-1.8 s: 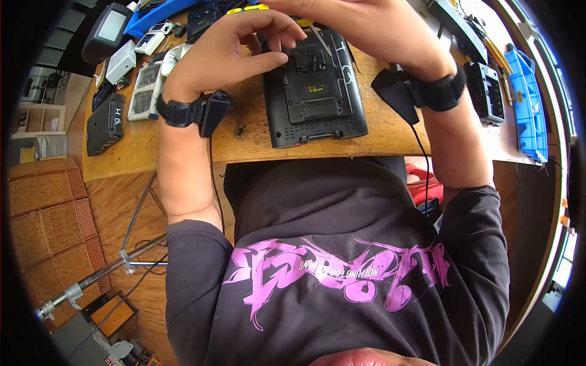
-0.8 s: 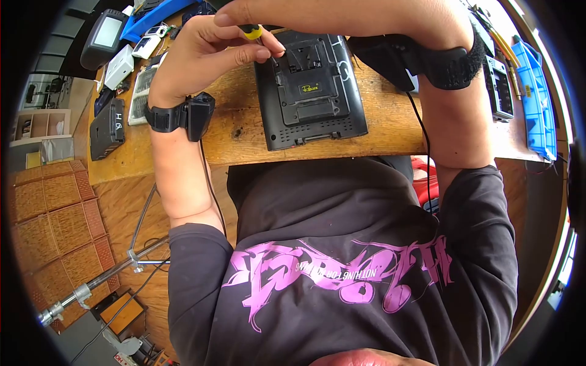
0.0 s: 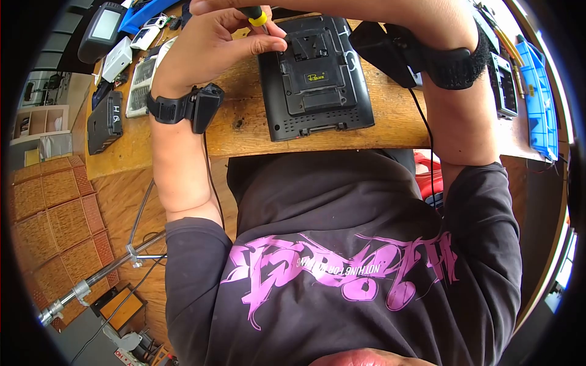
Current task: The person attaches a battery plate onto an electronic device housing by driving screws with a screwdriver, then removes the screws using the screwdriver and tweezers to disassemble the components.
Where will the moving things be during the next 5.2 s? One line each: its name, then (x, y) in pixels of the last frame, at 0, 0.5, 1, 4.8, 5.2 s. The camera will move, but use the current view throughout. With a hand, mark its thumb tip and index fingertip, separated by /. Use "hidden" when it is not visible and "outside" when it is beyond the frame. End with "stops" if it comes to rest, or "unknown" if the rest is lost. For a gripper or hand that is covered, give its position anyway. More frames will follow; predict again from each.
green and yellow screwdriver: (258, 18) (258, 22) (265, 21) (330, 12) (324, 15)
left hand: (270, 46)/(273, 33) (271, 50)/(267, 39) (272, 44)/(275, 31) (282, 50)/(270, 48) (281, 49)/(280, 38)
right hand: (234, 1)/outside (246, 5)/outside outside outside (289, 1)/outside

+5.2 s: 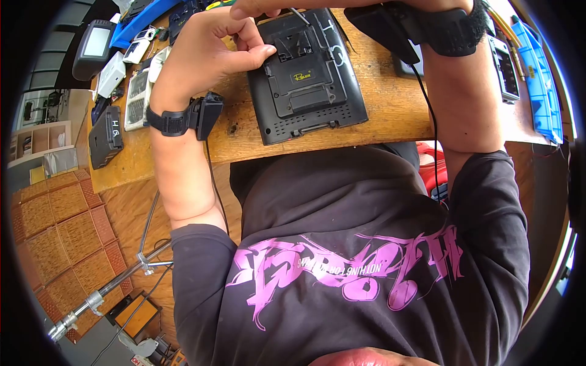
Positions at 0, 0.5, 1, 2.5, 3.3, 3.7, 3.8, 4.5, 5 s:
green and yellow screwdriver: (296, 12) (299, 6) (301, 4) (295, 15) (231, 3) (230, 7) (230, 8) (226, 17) (228, 16)
left hand: (265, 51)/(263, 40) (272, 52)/(253, 50) (267, 52)/(253, 53) (269, 51)/(256, 50) (267, 52)/(255, 51) (265, 52)/(256, 51) (265, 52)/(256, 51) (271, 49)/(262, 38) (268, 50)/(270, 36)
right hand: (254, 4)/outside outside outside (259, 8)/outside (262, 8)/outside (256, 16)/outside (257, 17)/(273, 2) (256, 23)/(259, 8) (254, 27)/(265, 8)

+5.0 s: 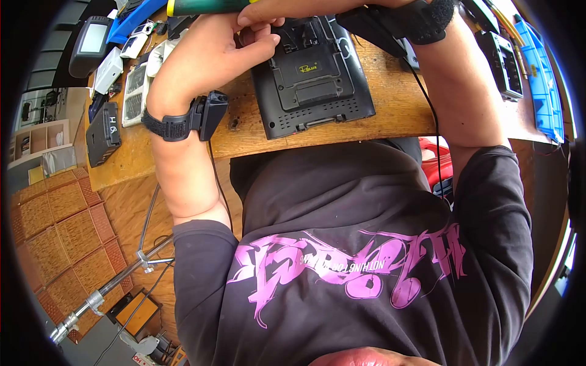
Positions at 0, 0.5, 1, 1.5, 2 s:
green and yellow screwdriver: (233, 5) (234, 5) (235, 3) (235, 0) (300, 7)
left hand: (272, 41)/(273, 27) (271, 39)/(274, 24) (274, 39)/(270, 26) (270, 43)/(269, 31) (262, 48)/(261, 37)
right hand: (260, 15)/outside (259, 10)/outside (262, 10)/outside outside outside

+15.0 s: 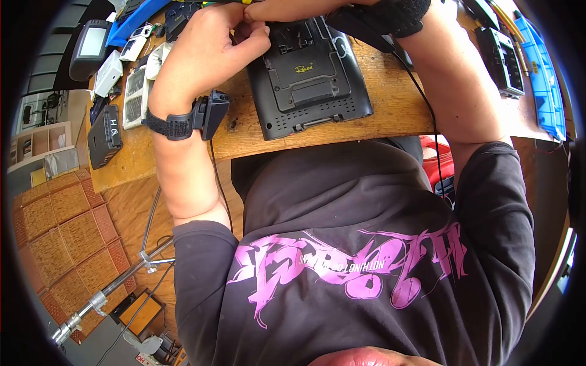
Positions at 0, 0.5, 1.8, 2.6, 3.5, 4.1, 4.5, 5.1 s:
green and yellow screwdriver: (246, 2) (246, 2) (243, 2) (203, 3) hidden hidden hidden hidden
right hand: (269, 5)/outside (264, 4)/outside (249, 9)/outside (246, 13)/outside unknown

